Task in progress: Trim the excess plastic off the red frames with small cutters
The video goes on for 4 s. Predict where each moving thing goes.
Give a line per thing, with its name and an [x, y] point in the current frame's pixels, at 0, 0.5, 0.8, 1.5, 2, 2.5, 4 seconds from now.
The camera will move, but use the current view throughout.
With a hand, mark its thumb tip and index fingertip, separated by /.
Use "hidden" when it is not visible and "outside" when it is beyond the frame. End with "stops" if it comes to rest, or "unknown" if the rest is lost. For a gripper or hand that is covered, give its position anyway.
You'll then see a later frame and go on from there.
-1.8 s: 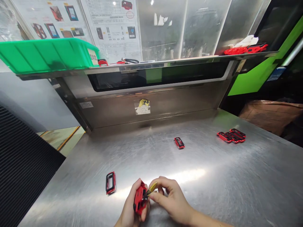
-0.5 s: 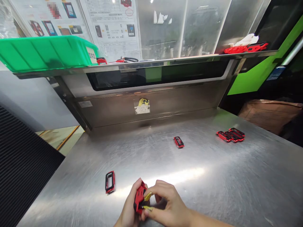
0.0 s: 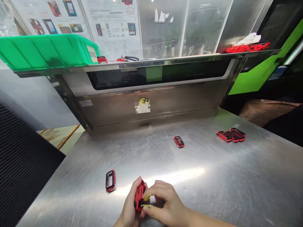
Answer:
small yellow-handled cutters: [146, 201] [145, 199] [151, 187] [155, 182] [152, 178] stops
red and black plastic frame: [140, 196] [140, 195] [140, 195] [138, 197] [138, 196] [141, 199] [143, 205]
left hand: [140, 177]/[144, 193] [140, 177]/[145, 194] [140, 178]/[143, 207] [137, 177]/[146, 199] [138, 176]/[145, 194] [142, 181]/[152, 204] [144, 184]/[154, 207]
right hand: [142, 210]/[142, 208] [142, 204]/[142, 206] [149, 190]/[147, 190] [159, 185]/[151, 176] [155, 219]/[148, 212] [152, 186]/[141, 182] [151, 183]/[146, 194]

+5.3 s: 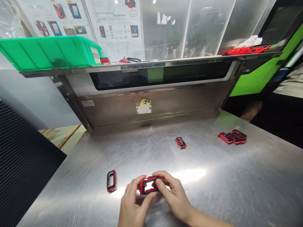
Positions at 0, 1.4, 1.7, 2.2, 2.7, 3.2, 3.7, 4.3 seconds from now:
red and black plastic frame: [150, 185] [152, 195] [135, 181] [113, 182] stops
red and black plastic frame: [181, 143] [181, 143] [181, 143] [180, 143] [167, 155] [159, 169] [150, 187] [149, 192]
left hand: [152, 190]/[145, 179] [159, 198]/[156, 188] [139, 179]/[134, 180] [131, 178]/[137, 168] [121, 175]/[123, 172] [127, 173]/[127, 164] [144, 180]/[146, 175] [147, 181]/[149, 181]
right hand: [157, 180]/[151, 177] [153, 184]/[152, 186] [165, 160]/[162, 158] [177, 151]/[175, 143] [169, 154]/[169, 148] [160, 169]/[159, 161] [151, 191]/[150, 179] [151, 197]/[150, 186]

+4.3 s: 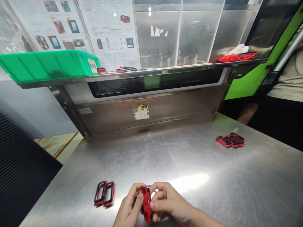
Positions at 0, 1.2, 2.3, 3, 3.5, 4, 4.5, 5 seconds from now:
red and black plastic frame: [146, 204] [145, 211] [143, 205] [144, 209] [146, 203] [146, 208] stops
left hand: [144, 192]/[148, 191] [141, 190]/[145, 206] [142, 185]/[142, 200] [140, 188]/[146, 200] [141, 193]/[147, 196] [144, 195]/[146, 216] [148, 196]/[148, 221] [150, 197]/[148, 222]
right hand: [149, 209]/[148, 196] [149, 220]/[147, 209] [149, 199]/[145, 196] [148, 215]/[147, 221] [149, 211]/[147, 217] [147, 210]/[148, 220] [148, 195]/[154, 214] [148, 196]/[154, 214]

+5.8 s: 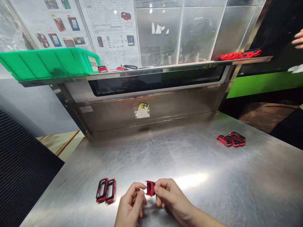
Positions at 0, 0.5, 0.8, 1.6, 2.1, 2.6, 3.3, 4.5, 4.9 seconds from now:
small yellow-handled cutters: [156, 183] [156, 183] [156, 183] [156, 183] [156, 183] [156, 183] [156, 183] [147, 200] [141, 199]
red and black plastic frame: [151, 188] [145, 191] [146, 194] [147, 194] [142, 201] [139, 205] [148, 197] [140, 206] [140, 209]
left hand: [145, 190]/[147, 192] [140, 185]/[142, 201] [142, 186]/[145, 199] [144, 187]/[145, 198] [142, 185]/[147, 206] [140, 188]/[141, 218] [147, 206]/[152, 191] [140, 183]/[150, 197] [141, 187]/[150, 213]
right hand: [152, 186]/[152, 197] [154, 180]/[152, 189] [150, 183]/[145, 193] [149, 186]/[150, 202] [148, 194]/[152, 206] [148, 199]/[147, 194] [150, 191]/[159, 207] [155, 203]/[149, 201] [148, 199]/[148, 188]

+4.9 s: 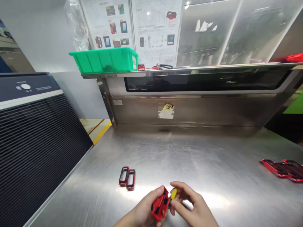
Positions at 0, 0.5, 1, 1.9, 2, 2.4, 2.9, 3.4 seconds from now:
small yellow-handled cutters: [172, 197] [175, 199] [169, 207] [166, 210] [166, 211] [167, 209] [179, 185] hidden
left hand: [163, 184]/[170, 213] [156, 176]/[166, 213] [165, 184]/[172, 219] [166, 185]/[169, 217] [166, 185]/[169, 218] [166, 185]/[169, 218] [162, 180]/[167, 213] [165, 183]/[169, 211]
right hand: [170, 198]/[168, 188] [179, 203]/[180, 192] [174, 213]/[170, 205] [169, 216]/[163, 207] [169, 216]/[163, 210] [168, 211]/[164, 211] [180, 187]/[180, 181] [171, 198]/[166, 182]

